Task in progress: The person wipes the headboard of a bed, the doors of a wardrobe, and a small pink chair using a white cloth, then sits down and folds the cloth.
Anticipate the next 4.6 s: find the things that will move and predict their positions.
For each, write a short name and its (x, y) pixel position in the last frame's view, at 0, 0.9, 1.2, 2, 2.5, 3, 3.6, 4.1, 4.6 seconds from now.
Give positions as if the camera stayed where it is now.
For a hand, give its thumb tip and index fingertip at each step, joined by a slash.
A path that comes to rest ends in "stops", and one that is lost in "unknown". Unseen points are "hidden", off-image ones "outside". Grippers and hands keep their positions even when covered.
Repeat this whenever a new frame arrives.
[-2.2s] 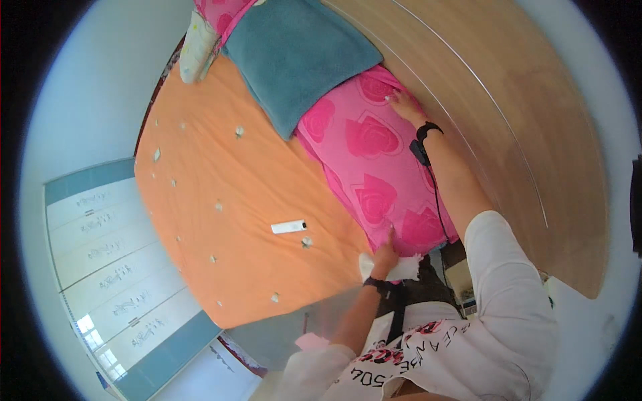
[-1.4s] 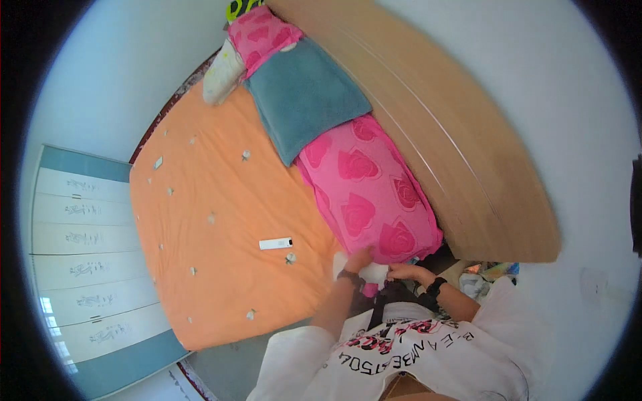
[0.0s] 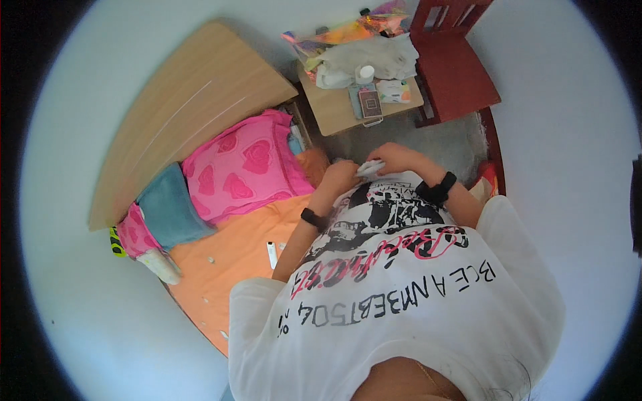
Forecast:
small white cleaning cloth: (369, 169) (448, 168) (448, 175) (413, 173) (350, 147) (332, 112) (334, 100) (331, 113) (337, 105)
left hand: (363, 181)/(359, 171) (195, 91)/(197, 83) (113, 29)/(110, 19) (302, 186)/(314, 172) (326, 147)/(331, 141) (322, 130)/(328, 117) (325, 120)/(332, 105) (327, 85)/(327, 75) (342, 34)/(343, 33)
right hand: (380, 174)/(370, 162) (463, 176)/(465, 173) (463, 181)/(466, 179) (415, 196)/(422, 190) (343, 155)/(344, 150) (335, 130)/(335, 121) (337, 119)/(336, 109) (337, 130)/(336, 122) (340, 121)/(339, 112)

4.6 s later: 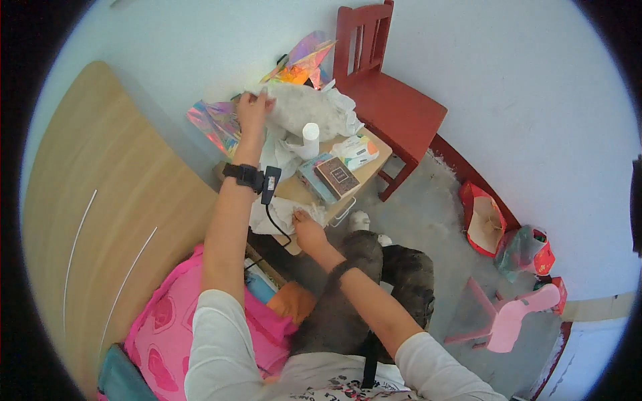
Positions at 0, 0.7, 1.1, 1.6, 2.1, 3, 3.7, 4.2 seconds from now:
small white cleaning cloth: (284, 216) hidden hidden hidden (353, 275) stops
off-white scalloped towel: (301, 106) (258, 153) (281, 297) (351, 246) (469, 244) (433, 239) (433, 216) (428, 227)
left hand: (262, 90)/(262, 92) (140, 102)/(164, 55) (161, 250)/(204, 168) (253, 248)/(257, 181) (339, 243)/(354, 195) (388, 216)/(382, 193) (464, 223)/(459, 205) (461, 216)/(458, 196)
right hand: (300, 231)/(293, 218) (351, 217)/(347, 209) (354, 290)/(325, 241) (466, 254)/(460, 227) (521, 247)/(518, 236) (519, 243)/(520, 233) (483, 227)/(475, 221) (478, 222)/(477, 221)

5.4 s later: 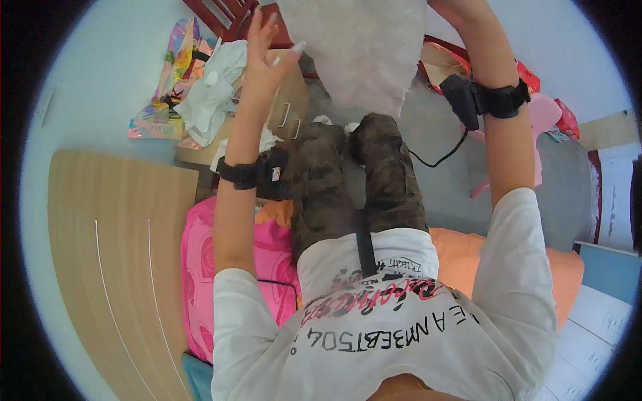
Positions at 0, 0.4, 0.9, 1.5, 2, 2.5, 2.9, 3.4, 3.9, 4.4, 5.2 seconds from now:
off-white scalloped towel: (361, 45) (373, 71) (341, 105) (351, 104) (342, 96) (350, 149) (348, 146) (336, 125) (302, 42) (300, 30) (300, 30)
left hand: (297, 41)/(268, 10) (318, 59)/(317, 39) (307, 61)/(312, 45) (298, 78)/(298, 61) (263, 127)/(280, 110) (282, 117)/(299, 103) (275, 103)/(285, 96) (297, 119)/(292, 94) (241, 129)/(227, 114) (234, 140)/(226, 136) (208, 124)/(203, 134)
right hand: outside outside (386, 78)/(349, 82) (398, 66)/(376, 66) (402, 100)/(388, 94) (391, 92)/(372, 89) (391, 83)/(377, 74) (375, 91)/(354, 95) (315, 33)/(311, 27) (312, 69)/(322, 67) (257, 118)/(248, 106)

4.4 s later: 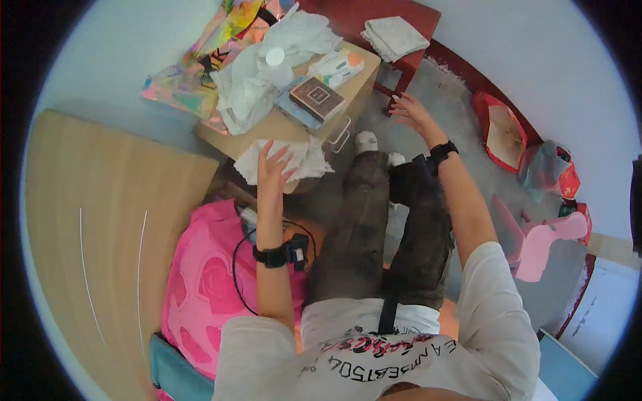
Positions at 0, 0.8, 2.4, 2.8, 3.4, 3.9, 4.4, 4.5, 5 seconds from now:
long thin white cloth: (246, 92) (247, 90) (292, 183) (361, 215) (408, 174) (351, 258) (344, 249) (348, 245) (384, 221)
left hand: (284, 157)/(272, 141) (249, 106)/(238, 112) (188, 192)/(181, 150) (215, 182)/(206, 158) (188, 179)/(188, 172) (207, 231)/(201, 213) (212, 233)/(208, 243) (213, 238)/(208, 245) (250, 200)/(241, 194)
right hand: (396, 96)/(402, 94) (314, 129)/(309, 110) (345, 206)/(400, 147) (452, 171)/(449, 162) (569, 169)/(568, 166) (477, 275)/(472, 269) (435, 203)/(446, 195) (443, 197)/(450, 190) (503, 207)/(497, 208)

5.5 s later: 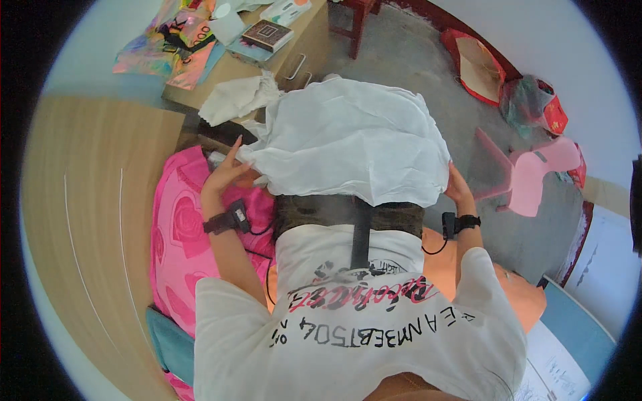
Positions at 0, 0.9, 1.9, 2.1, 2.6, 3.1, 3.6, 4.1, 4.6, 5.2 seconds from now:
long thin white cloth: (351, 140) (362, 145) (408, 135) (404, 149) (416, 150) (413, 184) (406, 156) (401, 134) (401, 85) (360, 171)
left hand: (250, 164)/(245, 148) (313, 127)/(310, 83) (381, 177)/(401, 162) (370, 214)/(400, 178) (376, 203)/(407, 178) (340, 209)/(343, 208) (362, 98)/(364, 112) (359, 97)/(356, 91) (219, 60)/(216, 38) (283, 202)/(293, 191)
right hand: (452, 161)/(435, 161) (436, 142)/(430, 139) (461, 189)/(457, 178) (449, 206)/(444, 195) (484, 200)/(475, 178) (474, 226)/(476, 214) (475, 153)/(465, 146) (455, 162)/(467, 139) (509, 126)/(509, 108) (436, 196)/(426, 183)

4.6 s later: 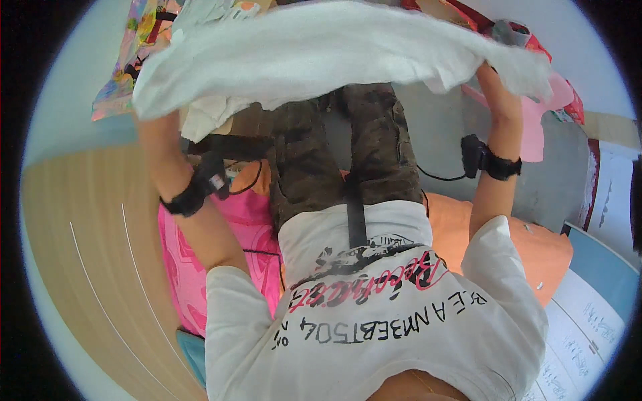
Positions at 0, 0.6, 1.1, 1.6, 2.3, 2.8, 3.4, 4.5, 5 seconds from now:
long thin white cloth: (341, 50) (341, 150) (339, 121) (340, 118) (339, 117) (325, 94) (306, 89) (340, 149) (352, 152)
left hand: (174, 83)/(168, 66) (273, 198)/(282, 185) (274, 115)/(276, 120) (294, 141)/(274, 108) (317, 164)/(321, 129) (321, 135)/(319, 92) (336, 131)/(327, 86) (303, 111)/(303, 99) (269, 124)/(256, 134)
right hand: (473, 60)/(468, 43) (426, 157)/(413, 146) (411, 111)/(409, 107) (414, 110)/(423, 92) (390, 109)/(397, 88) (369, 111)/(363, 86) (357, 111)/(340, 99) (385, 130)/(375, 114) (407, 115)/(398, 101)

